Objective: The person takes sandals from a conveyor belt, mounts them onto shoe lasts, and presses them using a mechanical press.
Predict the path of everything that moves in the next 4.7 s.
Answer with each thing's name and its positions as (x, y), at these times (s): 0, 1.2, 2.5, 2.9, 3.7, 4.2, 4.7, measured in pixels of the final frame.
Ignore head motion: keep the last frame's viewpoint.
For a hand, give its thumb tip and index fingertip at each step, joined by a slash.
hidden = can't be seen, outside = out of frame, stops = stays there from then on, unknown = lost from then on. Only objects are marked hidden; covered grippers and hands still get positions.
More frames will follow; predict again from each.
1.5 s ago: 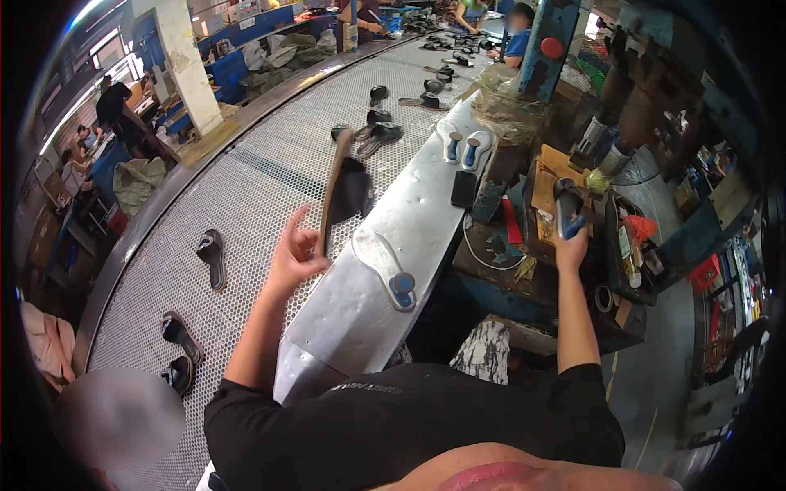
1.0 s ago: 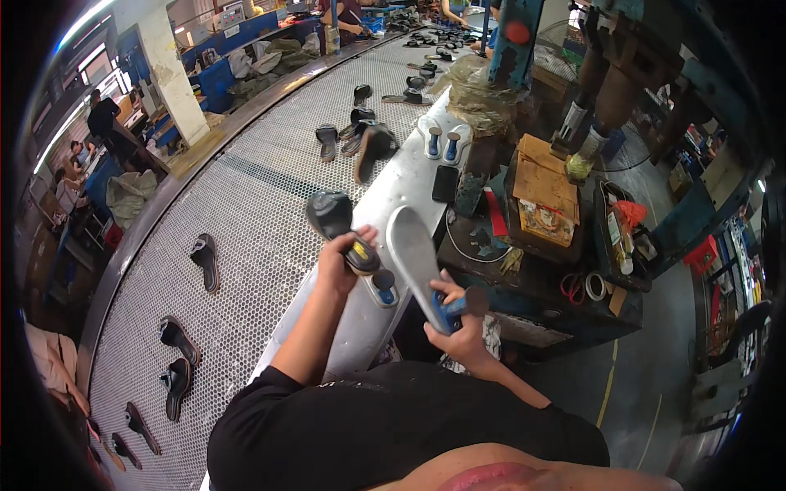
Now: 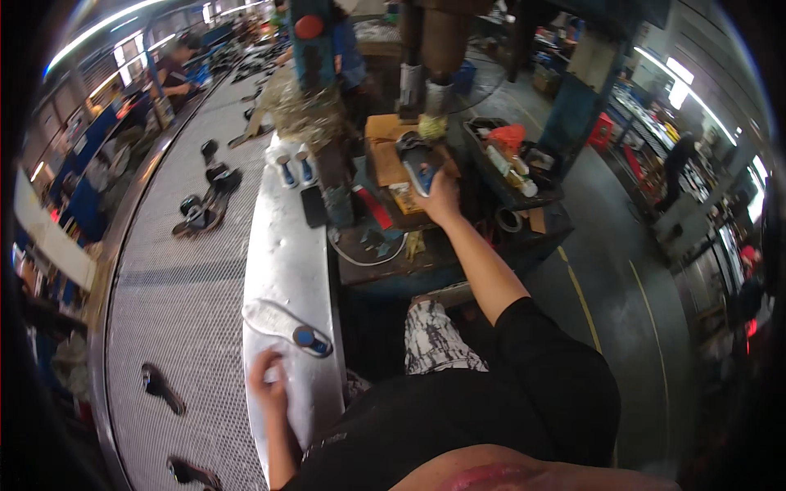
silver shoe last with blue post: (421, 172) (426, 163) (313, 292) stops
silver shoe last with blue post: (289, 328) (289, 328) (292, 342) (321, 365) (404, 286) (424, 178) (425, 177)
black slide sandal: (415, 153) (412, 151) (294, 276) stops
black slide sandal: (162, 388) (194, 343) (205, 354) (237, 382) (372, 257) (417, 159) (416, 159)
left hand: (278, 365)/(273, 350) (199, 374)/(182, 369) (215, 378)/(204, 377) (262, 392)/(248, 378) (408, 334)/(389, 302) (397, 373)/(397, 352) (400, 385)/(401, 361)
right hand: (414, 193)/(435, 168) (417, 187)/(441, 161) (324, 379)/(316, 342) (344, 383)/(346, 372) (424, 336)/(427, 298) (420, 200)/(433, 170) (434, 184)/(452, 164)

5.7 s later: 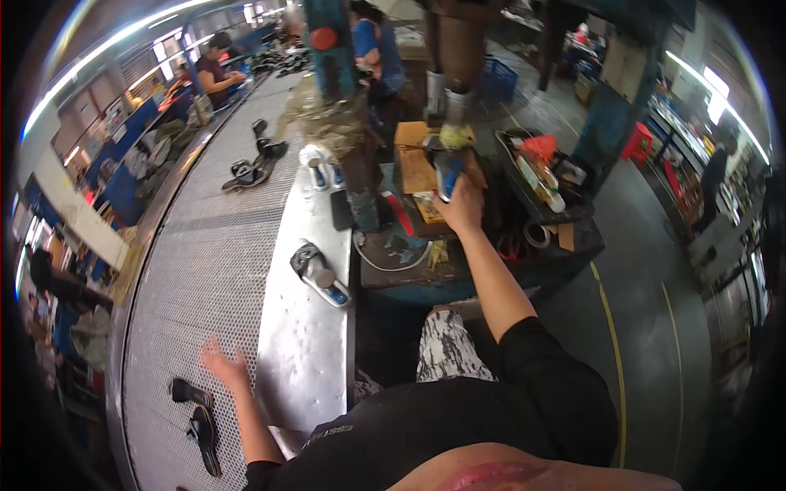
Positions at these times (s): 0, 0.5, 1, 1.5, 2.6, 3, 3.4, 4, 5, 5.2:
silver shoe last with blue post: (446, 172) (441, 169) (445, 179) (332, 332) (443, 179) (481, 188) (472, 155) (481, 153) (489, 183) (491, 190)
black slide sandal: (438, 155) (433, 153) (446, 158) (340, 262) (198, 262) stops
black slide sandal: (190, 393) (184, 382) (220, 339) (326, 366) (433, 162) (447, 150) (460, 139) hidden hidden hidden
black slide sandal: (190, 485) (190, 485) (190, 485) (190, 485) (190, 485) (190, 485) (190, 485) (190, 485) (181, 452) (176, 440)
left hand: (234, 350)/(209, 336) (209, 377)/(194, 373) (231, 364)/(207, 345) (336, 395)/(345, 369) (301, 362)/(292, 350) (318, 383)/(308, 373) (319, 374)/(310, 364) (316, 384)/(306, 371) (189, 456)/(192, 455) (218, 422)/(207, 407)
right hand: (437, 195)/(457, 180) (432, 192)/(454, 170) (433, 201)/(457, 187) (353, 366)/(358, 347) (435, 207)/(447, 182) (470, 208)/(495, 185) (468, 181)/(488, 165) (475, 169)/(493, 158) (498, 192)/(521, 171) (485, 211)/(494, 198)

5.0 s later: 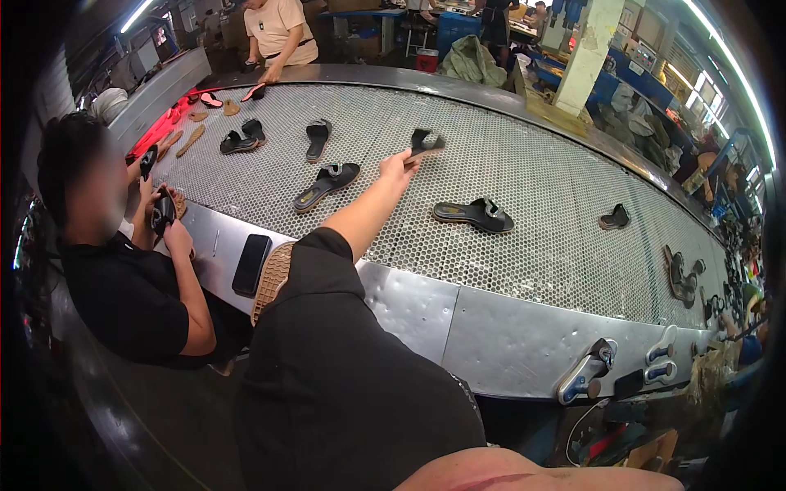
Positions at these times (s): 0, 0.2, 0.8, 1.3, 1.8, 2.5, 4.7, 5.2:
silver shoe last with blue post: (582, 376) (582, 376) (582, 376) (582, 376) (582, 376) (582, 376) outside (647, 427)
silver shoe last with blue post: (633, 472) (628, 474) (588, 375) (621, 421) (648, 435) (656, 429) (616, 433) (580, 299)
black slide sandal: hidden hidden (637, 265) (659, 259) stops
black slide sandal: (474, 215) (474, 215) (474, 215) (474, 215) (474, 215) (498, 193) (607, 484) (659, 419)
black slide sandal: (424, 145) (488, 167) (610, 302) (644, 400) (663, 425) (671, 416) (640, 428) (619, 295)
left hand: (410, 150)/(410, 153) (495, 222)/(500, 207) (589, 302)/(592, 314) (580, 419)/(598, 404) (551, 378)/(564, 377) (480, 198)/(479, 177) (579, 444)/(612, 430) (546, 323)/(567, 298)
right hand: (621, 479)/outside (614, 471)/(620, 477) (533, 413)/(559, 414) (581, 423)/(596, 433) (627, 429)/(642, 442) (635, 431)/(646, 450) outside (631, 430)/(645, 434)

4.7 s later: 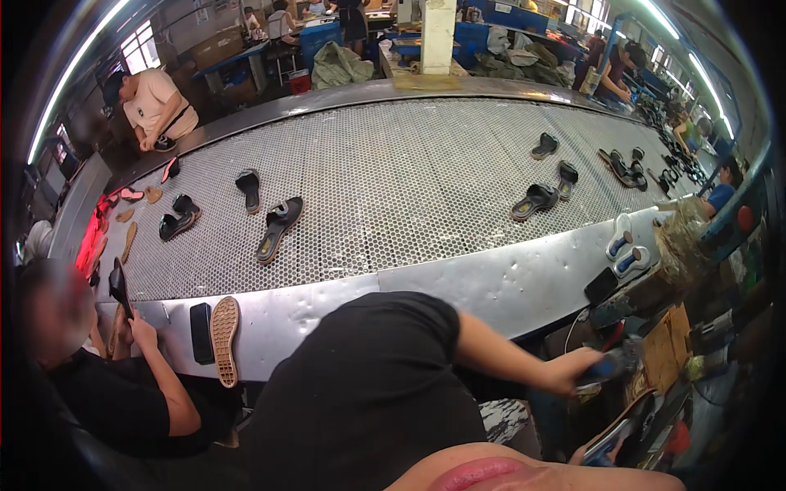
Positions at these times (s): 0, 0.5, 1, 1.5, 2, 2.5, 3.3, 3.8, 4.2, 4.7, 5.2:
silver shoe last with blue post: (610, 444) (653, 331) (654, 342) (670, 370) (674, 361) (655, 369) (508, 344) (524, 385) (652, 333) (664, 328) (647, 375)
silver shoe last with blue post: (608, 366) (498, 256) (516, 263) (492, 289) (483, 296) stops
black slide sandal: (620, 423) (661, 317) (662, 327) (677, 354) (671, 352) (666, 351) (500, 183) (498, 159) stops
black slide sandal: (628, 356) (534, 236) (552, 248) (502, 262) (488, 270) stops
black slide sandal: (279, 228) (279, 228) (279, 228) (279, 228) (299, 226) (384, 207) (508, 276) (522, 352) (676, 300) (685, 303) (663, 333)
black slide sandal: (248, 189) (248, 189) (248, 189) (248, 189) (248, 189) (248, 189) (248, 189) (248, 189) (270, 170) (361, 173) (383, 194)
left hand: (576, 388)/(604, 361) (481, 291)/(490, 258) (489, 291)/(501, 258) (465, 315)/(474, 281) (303, 248)/(282, 236) (420, 249)/(431, 226) (527, 300)/(530, 288) (480, 341)/(494, 311) (285, 182)/(268, 172) (346, 198)/(341, 183) (381, 233)/(376, 211)
right hand: (574, 454)/(612, 452) (634, 344)/(653, 340) (632, 346)/(657, 340) (659, 374)/(679, 378) (663, 369)/(677, 370) (641, 373)/(661, 372) (488, 394)/(515, 383) (501, 414)/(531, 409) (626, 351)/(650, 340) (640, 337)/(664, 332) (624, 365)/(648, 370)

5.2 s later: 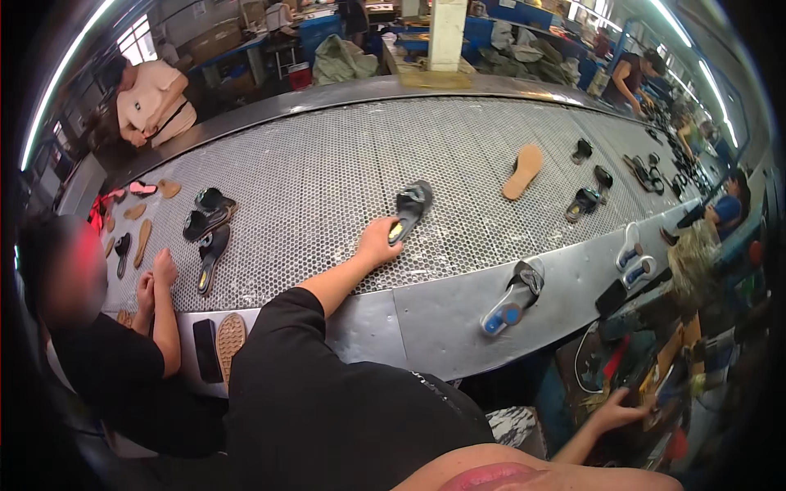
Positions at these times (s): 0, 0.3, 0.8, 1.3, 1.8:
silver shoe last with blue post: (510, 307) (507, 308) (498, 322) (498, 338) (539, 391)
black slide sandal: (527, 280) (522, 282) (512, 293) (492, 269) (492, 220)
black slide sandal: (677, 374) (649, 418) stops
black slide sandal: (410, 209) (411, 216) (362, 261) (419, 314) (540, 401)
left hand: (400, 243)/(395, 220) (407, 243)/(395, 219) (414, 289)/(423, 269) (463, 331)/(478, 328) (534, 420)/(546, 396)
right hand: (631, 388)/(654, 395) (479, 342)/(523, 313) (469, 350)/(502, 321) (469, 383)/(496, 369) (488, 427)/(530, 414)

